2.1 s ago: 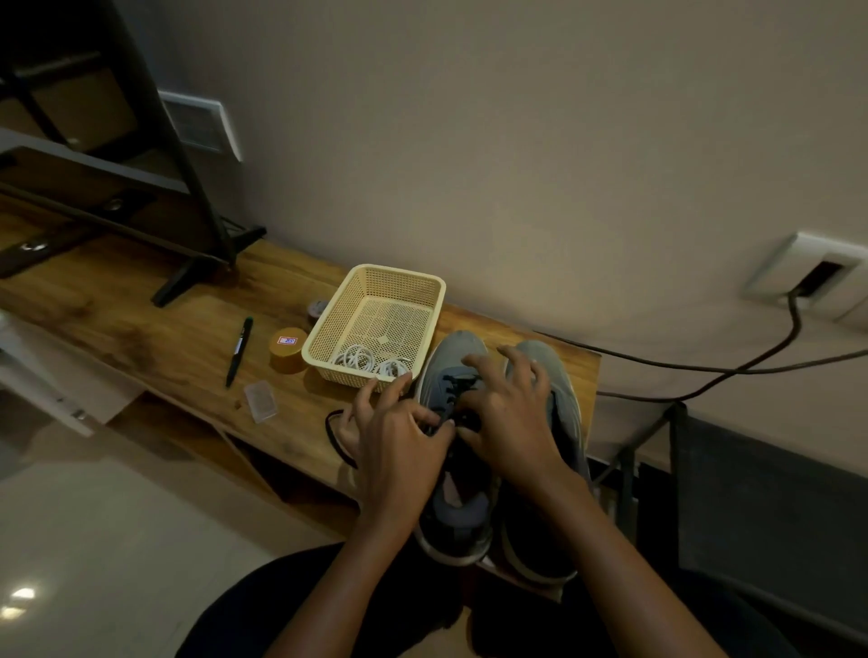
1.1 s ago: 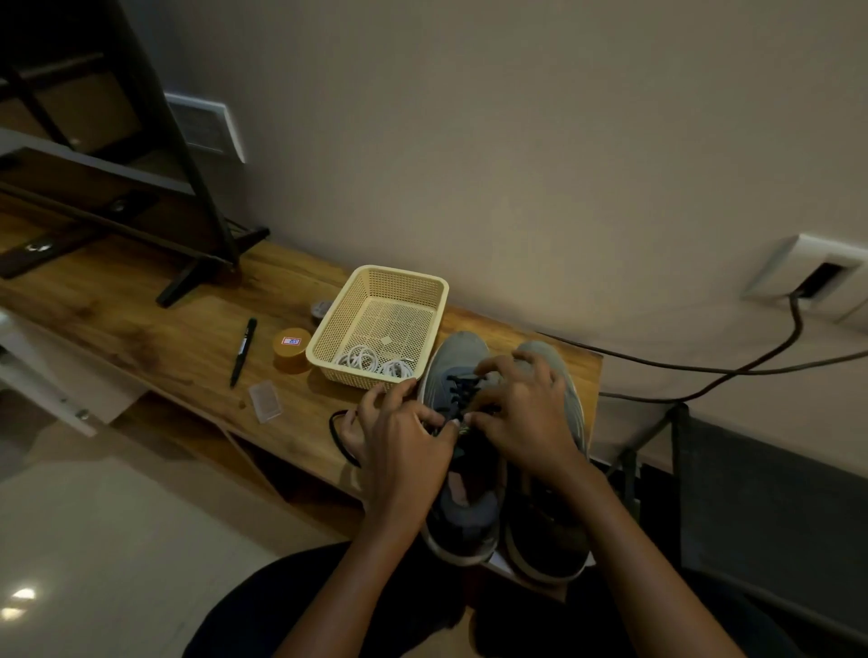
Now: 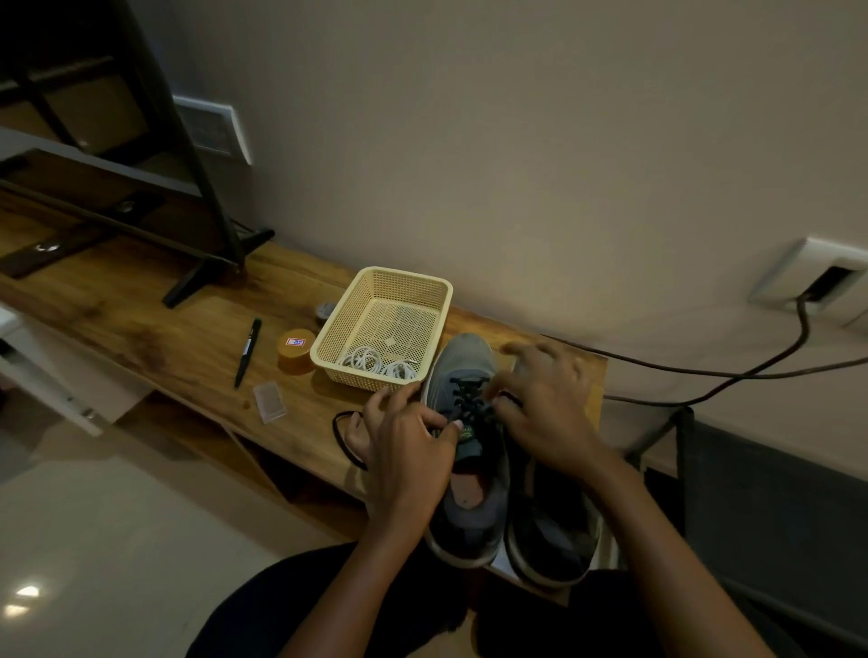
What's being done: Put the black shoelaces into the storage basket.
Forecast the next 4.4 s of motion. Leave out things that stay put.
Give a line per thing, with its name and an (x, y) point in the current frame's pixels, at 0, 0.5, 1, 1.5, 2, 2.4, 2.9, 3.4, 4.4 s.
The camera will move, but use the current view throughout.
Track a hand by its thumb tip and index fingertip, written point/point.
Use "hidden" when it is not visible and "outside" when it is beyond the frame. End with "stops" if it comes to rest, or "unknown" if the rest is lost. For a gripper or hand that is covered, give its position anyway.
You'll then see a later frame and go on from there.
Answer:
left hand: (460, 419)/(449, 432) (459, 415)/(451, 429) (456, 415)/(449, 428) (459, 413)/(450, 430) (458, 414)/(450, 429) (458, 415)/(449, 431) (452, 414)/(445, 432) (476, 417)/(475, 390) (474, 417)/(478, 396)
right hand: (492, 393)/(482, 390) (488, 393)/(489, 393) (456, 417)/(458, 413) (488, 402)/(483, 393) (488, 395)/(493, 405) (454, 419)/(457, 421) (522, 394)/(525, 401) (474, 408)/(493, 414) (488, 410)/(497, 425)

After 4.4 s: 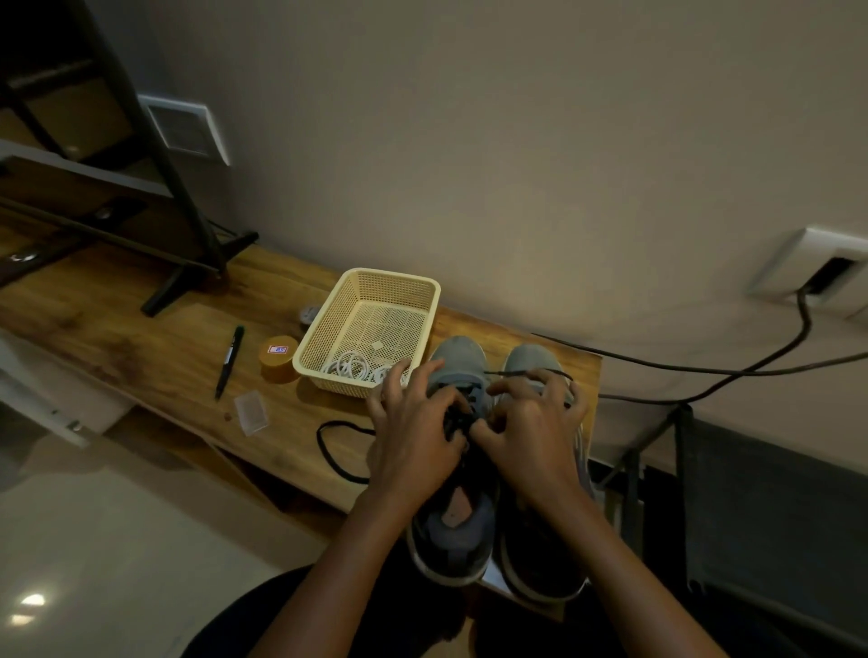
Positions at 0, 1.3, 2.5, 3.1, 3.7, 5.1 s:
black shoelace: (461, 411) (456, 404) (464, 404) (464, 405) (460, 411) (426, 417)
left hand: (462, 425)/(466, 402) (436, 388)/(432, 382) (465, 410)/(457, 410) (467, 420)/(463, 409) (461, 425)/(470, 403) (373, 368)/(379, 360)

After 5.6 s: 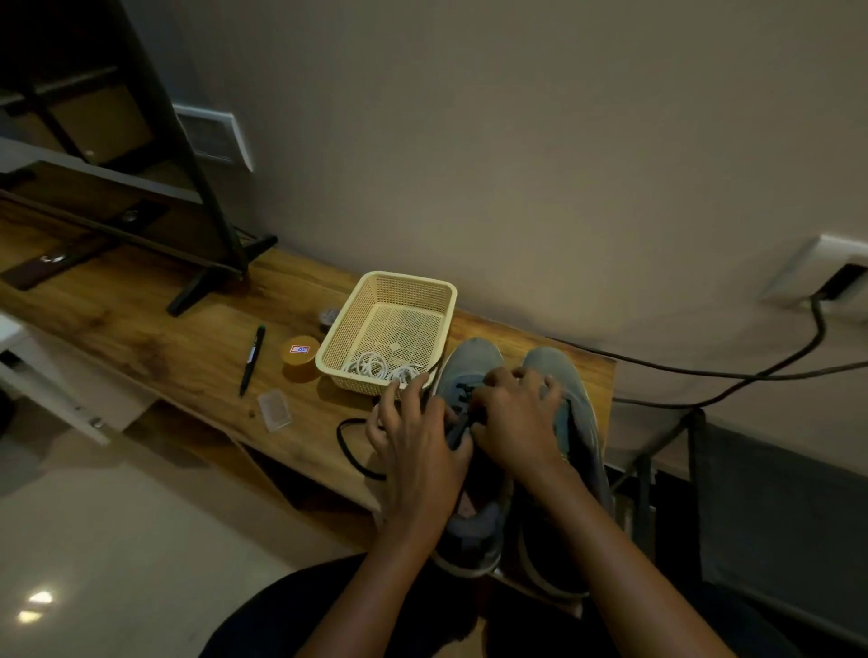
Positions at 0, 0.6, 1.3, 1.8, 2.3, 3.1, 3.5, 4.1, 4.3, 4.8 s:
black shoelace: (464, 400) (471, 395) (484, 403) (474, 401) (471, 396) (468, 401) (468, 402) (481, 404) (472, 397) (480, 405)
left hand: (472, 446)/(453, 431) (465, 436)/(450, 430) stops
right hand: (473, 413)/(470, 400) (482, 396)/(478, 377) (517, 377)/(518, 375) (483, 403)/(483, 400) (468, 413)/(464, 409) (474, 407)/(472, 409) (481, 403)/(476, 395) (498, 405)/(495, 397) (467, 415)/(461, 412) (491, 403)/(490, 398)

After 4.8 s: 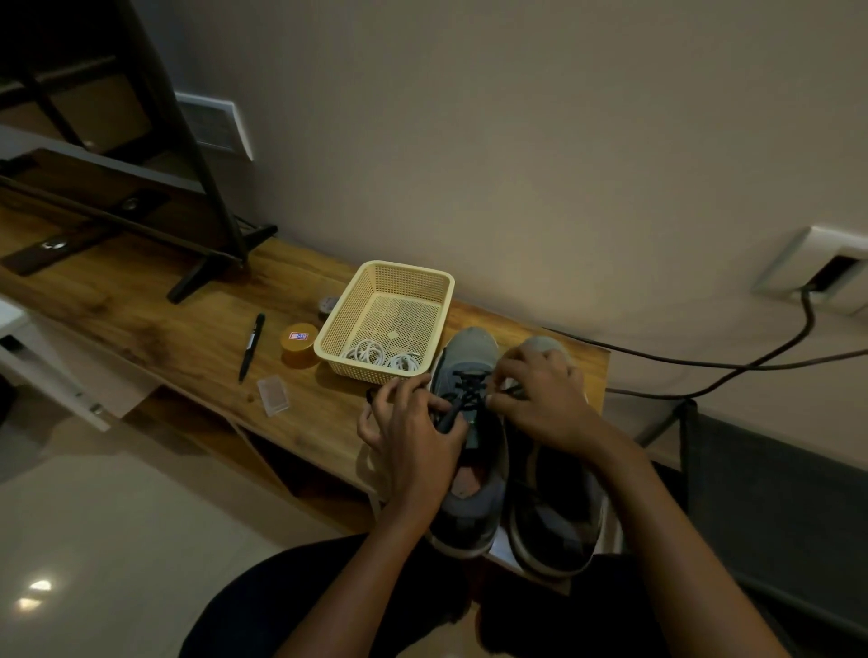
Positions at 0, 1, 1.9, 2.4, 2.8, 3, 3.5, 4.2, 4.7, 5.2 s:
left hand: (462, 415)/(449, 412) (461, 413)/(445, 404) (466, 376)/(465, 376) (482, 407)/(479, 397) (461, 363)/(460, 363) (478, 396)/(486, 365) (466, 372)/(464, 376) (476, 382)/(472, 385) (483, 397)/(478, 386) (467, 374)/(470, 362)
right hand: (485, 388)/(485, 383) (512, 389)/(523, 397) (502, 418)/(519, 431) (499, 410)/(510, 430) (500, 410)/(515, 428) (497, 408)/(513, 425) (498, 408)/(512, 423) (501, 407)/(514, 426) stops

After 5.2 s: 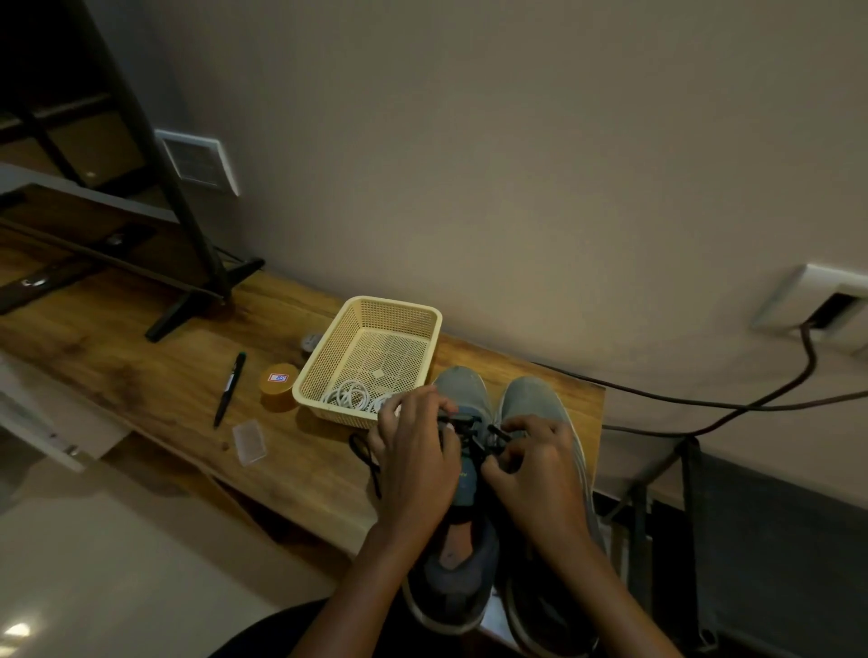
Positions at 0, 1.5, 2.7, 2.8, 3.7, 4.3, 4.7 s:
black shoelace: (468, 427) (463, 434) (460, 433) (455, 432) stops
left hand: (452, 422)/(456, 409) (444, 419)/(443, 398) (440, 421)/(440, 420) (406, 407)/(406, 407) (445, 469)/(429, 461) stops
right hand: (491, 453)/(499, 474) (493, 456)/(502, 478) (500, 459)/(508, 483) (499, 461)/(510, 487) (454, 425)/(458, 425) (455, 424)/(455, 425) (463, 416)/(455, 416)

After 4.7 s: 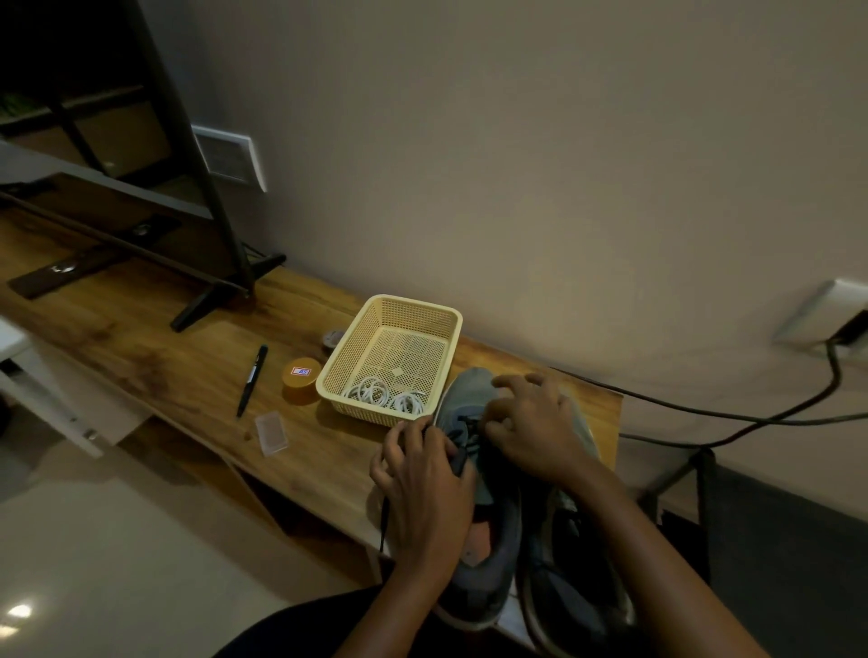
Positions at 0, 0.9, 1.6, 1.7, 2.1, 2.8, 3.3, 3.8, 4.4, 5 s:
black shoelace: (469, 430) (469, 427) (473, 430) (481, 431) (463, 431) (468, 430) (467, 427) (473, 429) (482, 434) (507, 428)
right hand: (485, 416)/(476, 416) (475, 426)/(475, 430) (486, 420)/(490, 426) (505, 415)/(510, 421) (469, 431)/(470, 436) (474, 428)/(477, 433) (465, 435)/(467, 438) (480, 422)/(482, 426) (494, 426)/(498, 435) (526, 393)/(531, 401)

